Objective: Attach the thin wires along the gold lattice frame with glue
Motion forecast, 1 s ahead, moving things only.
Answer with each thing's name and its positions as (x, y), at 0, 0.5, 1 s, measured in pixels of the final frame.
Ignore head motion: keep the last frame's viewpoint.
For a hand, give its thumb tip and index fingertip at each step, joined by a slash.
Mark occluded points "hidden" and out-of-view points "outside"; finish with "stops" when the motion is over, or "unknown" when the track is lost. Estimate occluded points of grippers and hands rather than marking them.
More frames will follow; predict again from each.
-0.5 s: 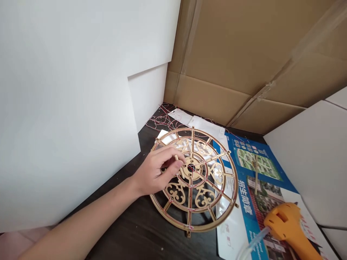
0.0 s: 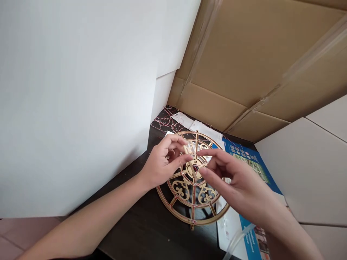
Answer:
short wooden stick: (191, 159) (215, 161) (197, 166)
left hand: (195, 158)/(186, 147) (196, 164)/(194, 155) (164, 177)/(156, 169)
right hand: (201, 166)/(197, 161) (209, 165)/(214, 172) (190, 169)/(194, 171)

